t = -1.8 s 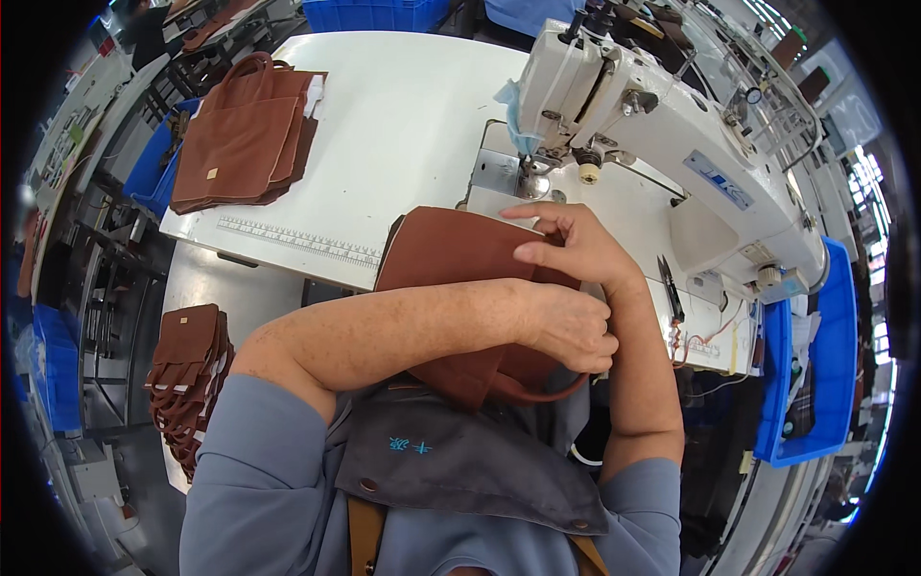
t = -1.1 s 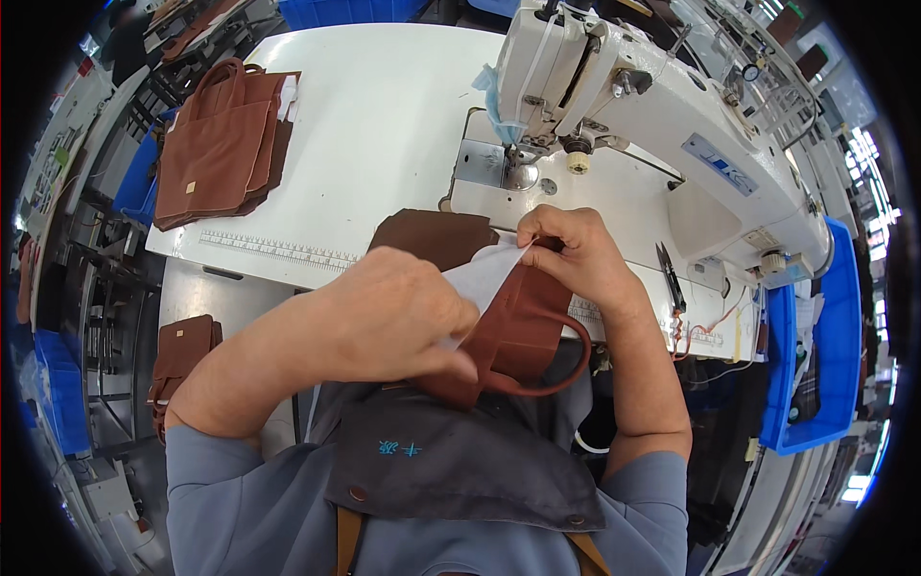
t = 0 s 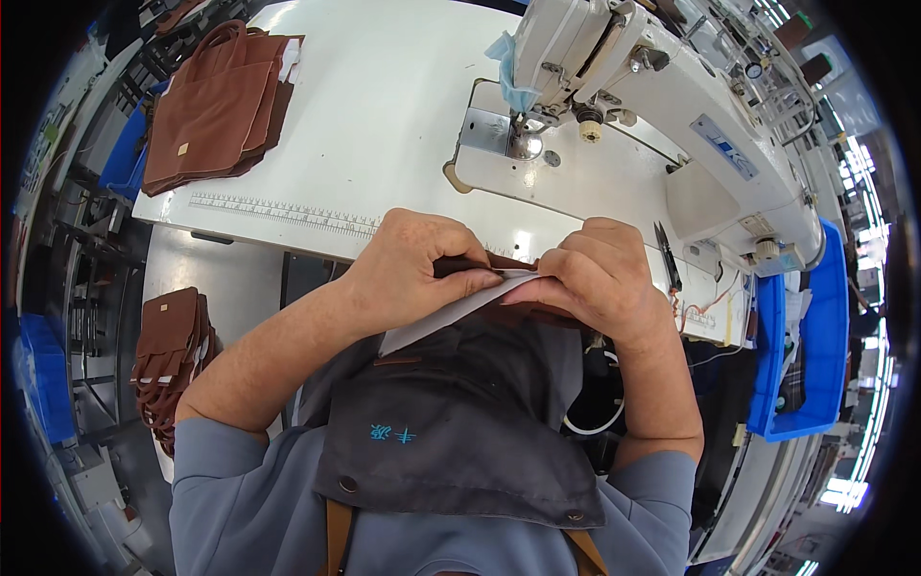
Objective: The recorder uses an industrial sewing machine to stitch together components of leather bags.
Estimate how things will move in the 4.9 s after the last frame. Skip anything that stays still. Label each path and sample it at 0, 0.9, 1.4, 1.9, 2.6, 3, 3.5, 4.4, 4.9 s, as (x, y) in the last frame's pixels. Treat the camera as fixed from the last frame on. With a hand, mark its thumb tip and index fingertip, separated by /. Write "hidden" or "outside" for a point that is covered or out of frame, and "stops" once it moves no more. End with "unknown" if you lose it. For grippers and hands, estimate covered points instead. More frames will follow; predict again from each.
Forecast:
brown leather bag panel with handle and white lining: (482, 298) (483, 308) (478, 304) (472, 295) (483, 263) (481, 252) (477, 255) (473, 242) (420, 143)
left hand: (484, 283)/(475, 270) (490, 286)/(486, 247) (464, 277)/(476, 263) (473, 275)/(475, 257) (505, 149)/(504, 140) (500, 147)/(498, 141) (499, 146)/(497, 141) (502, 134)/(496, 129) (499, 189)/(503, 135)
right hand: (514, 305)/(548, 272) (517, 290)/(542, 279) (515, 291)/(539, 290) (512, 279)/(532, 268) (534, 172)/(530, 164) (529, 169)/(545, 168) (529, 165)/(549, 165) (534, 155)/(534, 147) (516, 186)/(513, 172)

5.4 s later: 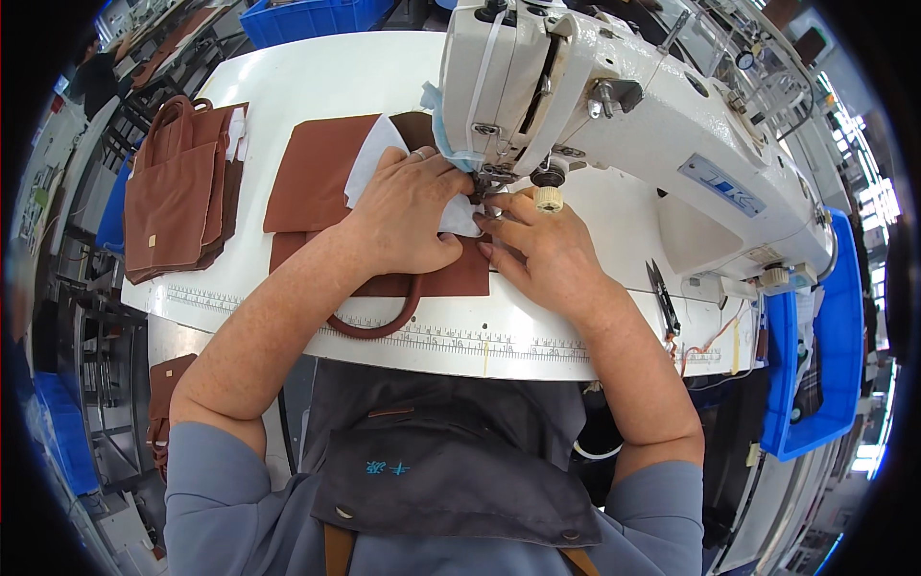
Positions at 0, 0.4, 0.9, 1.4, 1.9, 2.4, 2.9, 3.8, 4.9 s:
brown leather bag panel with handle and white lining: (374, 209) (375, 209) (375, 209) (377, 209) (379, 209) (382, 209) (374, 204) (381, 188) (381, 173)
left hand: (440, 238)/(460, 187) (437, 244)/(463, 200) (441, 233)/(451, 191) (439, 240)/(455, 199) (435, 243)/(463, 209) (439, 246)/(458, 223) (438, 250)/(462, 220) (449, 219)/(464, 205) (458, 201)/(459, 201)
right hand: (489, 253)/(487, 227) (489, 252)/(485, 225) (487, 253)/(488, 233) (465, 242)/(483, 219) (480, 246)/(484, 229) (493, 247)/(496, 241) (499, 246)/(496, 235) (495, 228)/(492, 214) (546, 190)/(538, 195)

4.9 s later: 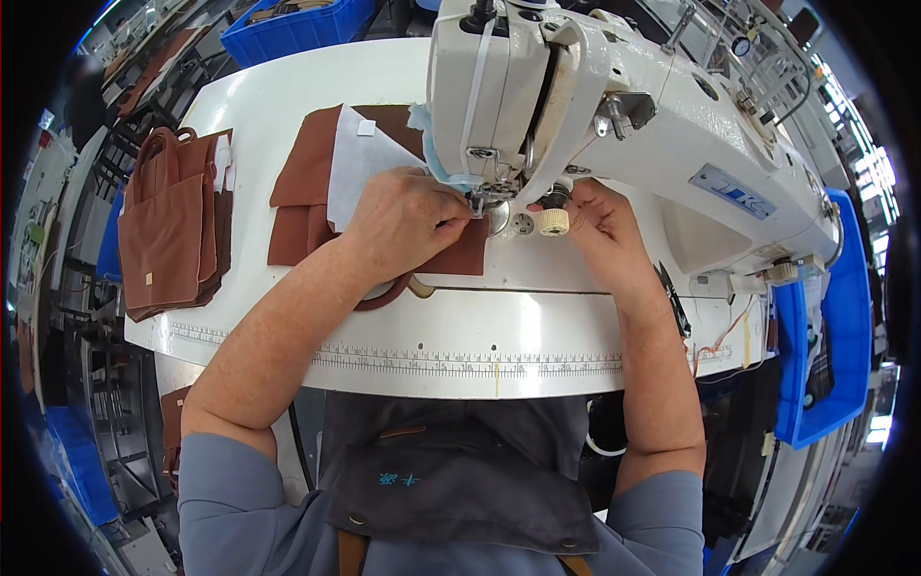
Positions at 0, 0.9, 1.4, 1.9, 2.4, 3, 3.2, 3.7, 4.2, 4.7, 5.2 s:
brown leather bag panel with handle and white lining: (374, 194) (375, 200) (326, 285) (293, 287) (324, 293) (409, 411) (407, 386) (407, 345) (392, 340) (388, 338) (380, 353)
left hand: (456, 216)/(457, 217) (455, 227)/(461, 215) (420, 280)/(428, 269) (295, 155)/(311, 151) (183, 197)/(184, 203) (375, 390)/(331, 248) (398, 337)/(378, 224) (390, 316)/(372, 203) (471, 386)/(511, 349) (502, 431)/(514, 388) (440, 276)/(441, 242)
right hand: (548, 201)/(539, 205) (550, 184)/(540, 199) (532, 195)/(538, 208) (460, 365)/(458, 333) (443, 362)/(440, 325) (367, 346)/(396, 317) (390, 305)/(400, 290) (467, 259)/(442, 264) (447, 274)/(442, 276) (443, 273)/(445, 277) (438, 282)/(448, 256)

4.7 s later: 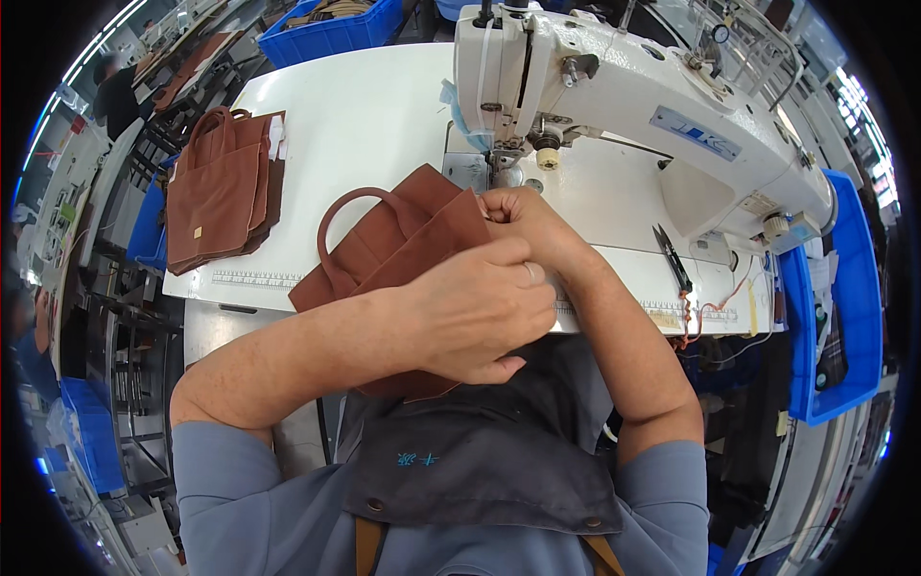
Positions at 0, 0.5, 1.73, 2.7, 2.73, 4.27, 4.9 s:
brown leather bag panel with handle and white lining: (417, 276) (408, 290) (434, 334) (440, 339) (437, 340) (357, 275) (407, 264)
left hand: (516, 365)/(526, 321) (464, 221)/(465, 193) (398, 308)/(385, 307) (405, 311)/(392, 311) (401, 307)/(389, 307) (420, 213)/(417, 206) (471, 215)/(471, 201)
right hand: (466, 228)/(468, 233) (462, 233)/(471, 212) (439, 312)/(449, 305) (443, 312)/(448, 301) (437, 312)/(441, 300) (439, 260)/(439, 244) (487, 269)/(490, 249)

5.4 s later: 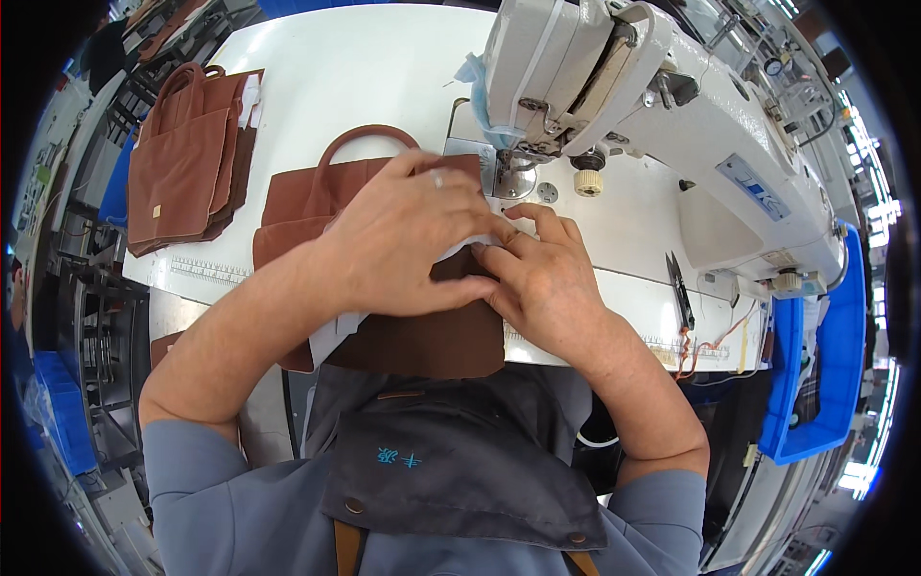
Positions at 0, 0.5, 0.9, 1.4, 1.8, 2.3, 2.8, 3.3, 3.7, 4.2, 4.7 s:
brown leather bag panel with handle and white lining: (386, 262) (391, 249) (399, 220) (399, 214) (401, 210) (403, 209) (402, 207) (405, 193) (410, 175) (419, 136) (422, 128)
left hand: (474, 265)/(484, 234) (455, 231)/(477, 203) (468, 202)/(488, 175) (468, 188)/(490, 167) (466, 187)/(490, 173) (469, 187)/(489, 172) (472, 181)/(493, 168) (477, 176)/(489, 159) (484, 169)/(499, 140) (478, 124)/(480, 90) (476, 207)/(492, 185)
right hand: (480, 286)/(490, 264) (489, 265)/(500, 245) (498, 239)/(506, 214) (497, 236)/(507, 206) (497, 236)/(507, 211) (499, 237)/(509, 212) (500, 231)/(508, 204) (501, 223)/(510, 196) (506, 212)/(519, 182) (514, 215)/(516, 192) (516, 214)/(516, 195)

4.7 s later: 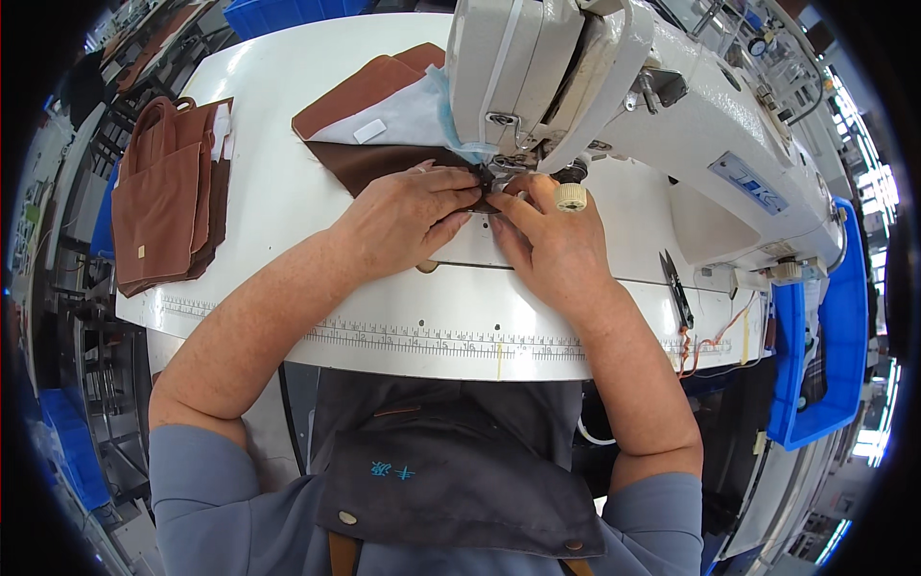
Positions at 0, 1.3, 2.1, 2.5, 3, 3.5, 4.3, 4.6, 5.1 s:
brown leather bag panel with handle and white lining: (396, 144) (350, 319) (225, 457) (148, 467) (164, 401) (142, 414) stops
left hand: (458, 222)/(473, 196) (403, 234)/(357, 209) (210, 276)/(220, 235) (130, 397)/(129, 380) (178, 447)/(172, 435) (127, 290)/(125, 282) (189, 117)/(179, 115) (191, 125)/(180, 125) (180, 129)/(171, 128)
right hand: (500, 225)/(498, 206) (511, 218)/(510, 191) (482, 372)/(471, 338) (488, 300)/(485, 295) (501, 288)/(500, 284) (495, 299)/(492, 297) (440, 298)/(431, 293) (293, 236)/(280, 230) (218, 140)/(206, 116)

